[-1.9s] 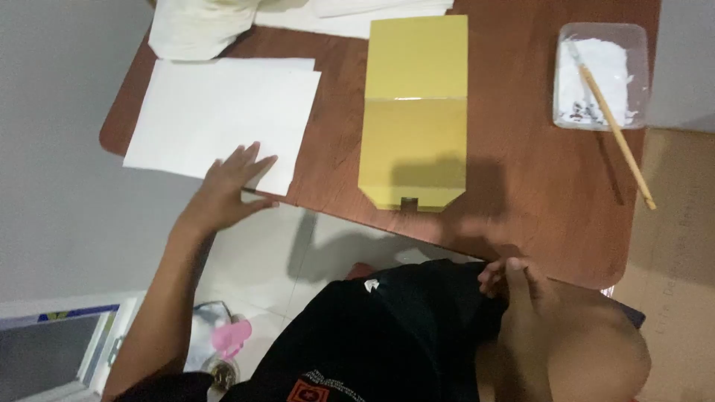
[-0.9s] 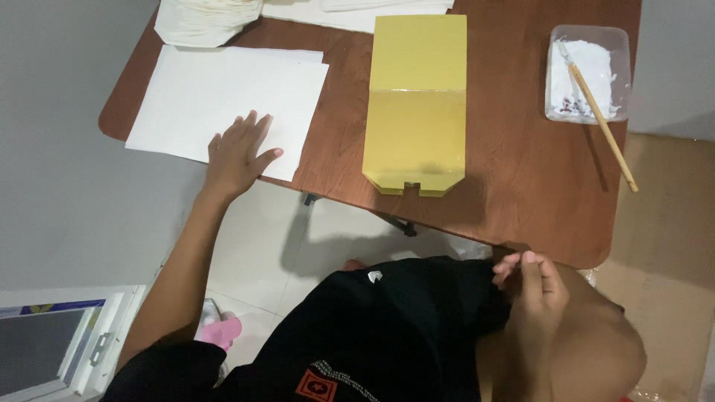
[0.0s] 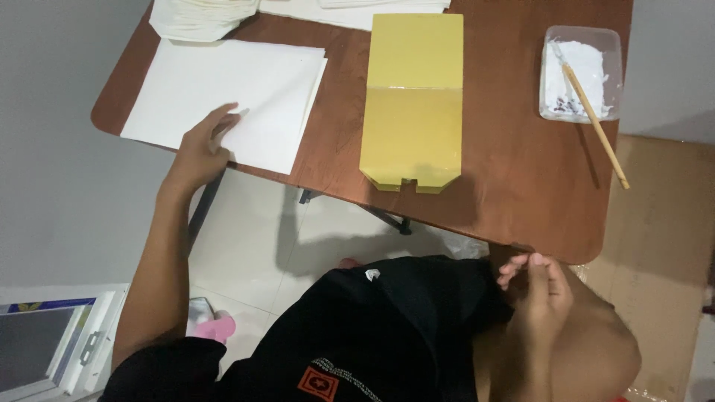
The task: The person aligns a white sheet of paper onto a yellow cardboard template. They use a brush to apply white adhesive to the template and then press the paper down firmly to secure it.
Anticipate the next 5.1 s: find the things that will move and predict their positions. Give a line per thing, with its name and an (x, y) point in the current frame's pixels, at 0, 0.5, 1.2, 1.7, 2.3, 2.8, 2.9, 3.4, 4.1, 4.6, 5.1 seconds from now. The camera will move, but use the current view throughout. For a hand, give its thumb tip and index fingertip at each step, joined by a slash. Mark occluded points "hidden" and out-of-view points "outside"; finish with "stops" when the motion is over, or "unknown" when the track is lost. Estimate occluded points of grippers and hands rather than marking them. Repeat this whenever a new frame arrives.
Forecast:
white paper sheet: (225, 103) (236, 100) (239, 86) (230, 70) (164, 23) (325, 140) (326, 137) (352, 142) (377, 167) (372, 163) (373, 161)
yellow cardboard template: (413, 99) (413, 99) (413, 99) (413, 99) (413, 99) (455, 155) (461, 158) (531, 177) (471, 141) (459, 100) (455, 102)
left hand: (217, 155)/(236, 107) (232, 127)/(216, 136) (201, 105)/(205, 129) (189, 94)/(195, 118) (166, 65)/(145, 63) (371, 216)/(369, 210) (364, 208)/(363, 203) (381, 214)/(389, 166) (391, 145)/(396, 108) (394, 120)/(401, 90) (392, 122)/(409, 82)
right hand: (537, 256)/(517, 264) (534, 253)/(515, 258) (531, 250)/(509, 257) (523, 249)/(506, 255) (408, 221)/(431, 180) (507, 236)/(492, 223) (509, 247)/(506, 236) (597, 313)/(590, 302) (492, 224)/(497, 217) (471, 170)/(455, 157) (438, 191)/(452, 157)

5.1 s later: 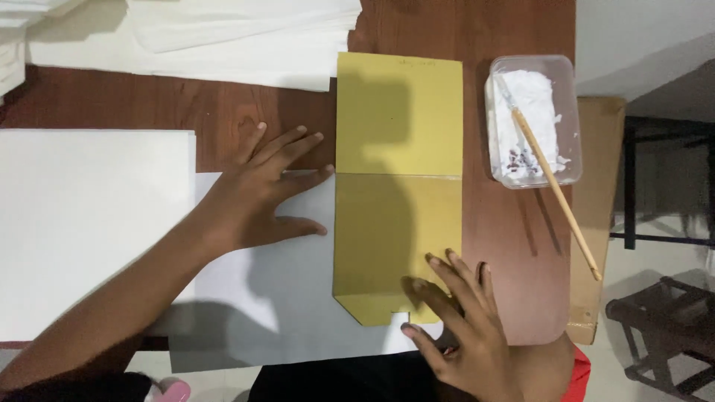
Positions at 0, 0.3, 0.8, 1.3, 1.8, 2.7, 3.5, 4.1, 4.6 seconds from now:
white paper sheet: (307, 270) (312, 271) (312, 271) (312, 271) (312, 271) (312, 271) (321, 272) (329, 281) (331, 306)
yellow cardboard template: (399, 188) (399, 183) (405, 187) (416, 197) (421, 204) (399, 194) (400, 191) (399, 185) (414, 181)
left hand: (321, 230)/(332, 174) (321, 230)/(331, 171) (326, 231)/(335, 154) (329, 233)/(334, 194) (326, 225)/(351, 209) (339, 265)/(359, 228) (346, 312)/(365, 241) (346, 314)/(374, 260) (359, 297)/(375, 282)
right hand: (405, 326)/(414, 284) (412, 320)/(417, 292) (416, 324)/(416, 302) (427, 333)/(424, 305) (427, 345)/(445, 296) (437, 340)/(468, 277) (443, 333)/(454, 326) (437, 333)/(444, 310) (444, 328)/(462, 323)

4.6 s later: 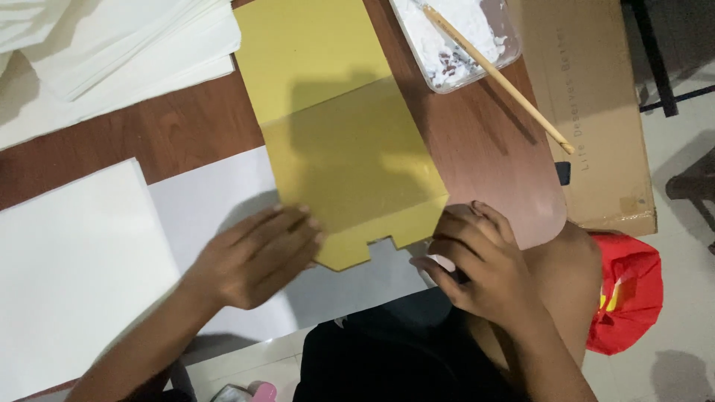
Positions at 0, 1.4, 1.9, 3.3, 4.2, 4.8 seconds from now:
white paper sheet: (299, 274) (282, 237) (280, 242) (280, 242) (327, 249) (331, 235)
yellow cardboard template: (337, 127) (327, 139) (333, 146) stops
left hand: (310, 256)/(318, 237) (278, 200)/(244, 127) (257, 178)/(246, 128) (300, 228)/(305, 171) (308, 231)/(302, 166) (310, 225)/(300, 159)
right hand: (420, 261)/(433, 250) (387, 278)/(398, 245) (391, 280)/(393, 246) (403, 282)/(394, 231) (427, 262)/(428, 222) (426, 196)/(414, 156)

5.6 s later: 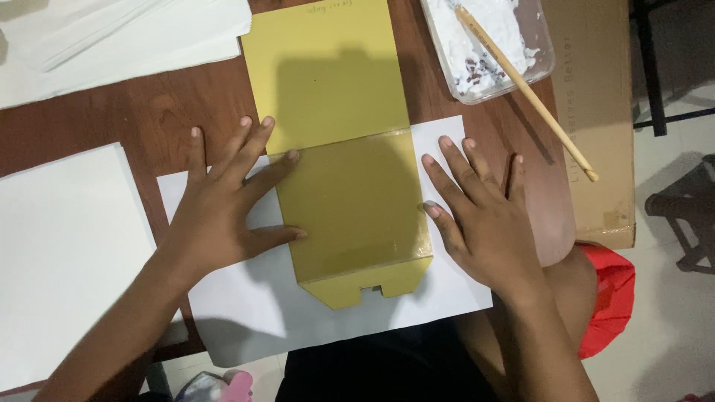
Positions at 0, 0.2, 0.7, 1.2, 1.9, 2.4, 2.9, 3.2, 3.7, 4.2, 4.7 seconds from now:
white paper sheet: (333, 238) (333, 238) (333, 238) (333, 238) (333, 238) (333, 215) (380, 241) (374, 221) (376, 223) (380, 232) (379, 224)
left hand: (306, 235)/(298, 156) (306, 236)/(296, 156) (304, 237)/(296, 157) (305, 239)/(293, 161) (297, 254)/(279, 213) (241, 334)/(274, 342) (362, 376)/(354, 375) (398, 334)/(391, 344) (406, 339)/(392, 343) (378, 326)/(406, 322) (327, 234)/(324, 188)
right hand: (432, 207)/(426, 157) (430, 207)/(424, 157) (431, 207)/(426, 159) (434, 242)/(421, 221) (392, 312)/(395, 295) (390, 313)/(400, 287) (396, 303)/(396, 273) (414, 309)/(405, 284) (409, 310)/(405, 274) (423, 297)/(420, 268) (428, 304)/(431, 271)

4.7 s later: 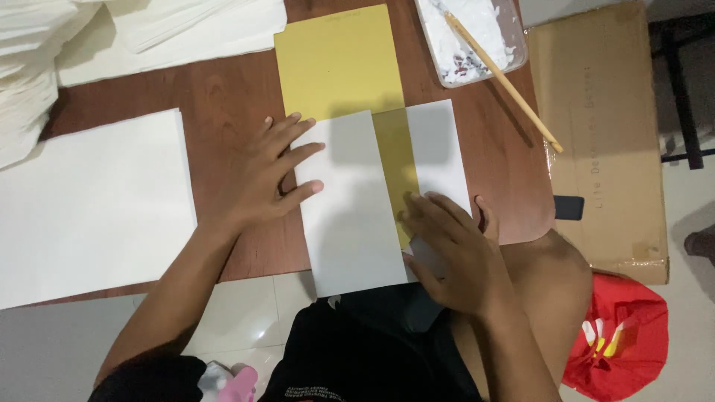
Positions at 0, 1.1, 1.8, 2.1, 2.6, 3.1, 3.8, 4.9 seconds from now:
left hand: (322, 186)/(323, 148) (327, 192)/(331, 153) (327, 193)/(335, 152) (326, 194)/(335, 153) (329, 196)/(338, 150) (331, 196)/(338, 145) (331, 199)/(330, 152) (338, 233)/(343, 159)
right hand: (403, 255)/(408, 225) (402, 240)/(410, 218) (402, 242)/(408, 218) (399, 237)/(413, 217) (402, 248)/(408, 221) (405, 245)/(408, 223) (412, 241)/(407, 227) (430, 217)/(424, 193)

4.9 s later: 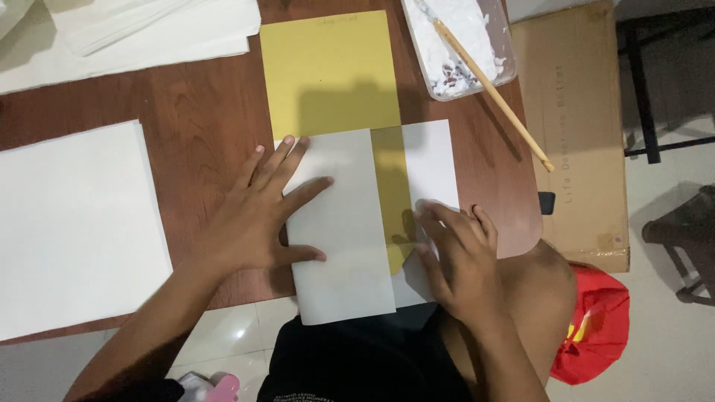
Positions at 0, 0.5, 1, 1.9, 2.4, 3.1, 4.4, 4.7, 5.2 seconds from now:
white paper sheet: (372, 223) (377, 227) (378, 224) (371, 232) (369, 238) (363, 218) (357, 204) (365, 204) (366, 210)
left hand: (328, 260)/(331, 181) (327, 269)/(333, 176) (325, 271)/(347, 171) (327, 275)/(347, 174) (328, 232)/(353, 180) (335, 220)/(345, 161) (312, 202)/(341, 159) (315, 201)/(340, 163) (320, 206)/(342, 162)
right hand: (425, 244)/(418, 218) (439, 222)/(430, 196) (440, 214)/(430, 194) (432, 218)/(421, 198) (425, 222)/(416, 204) (430, 180)/(422, 154) (304, 302)/(283, 243) (324, 329)/(288, 252) (353, 369)/(307, 300)

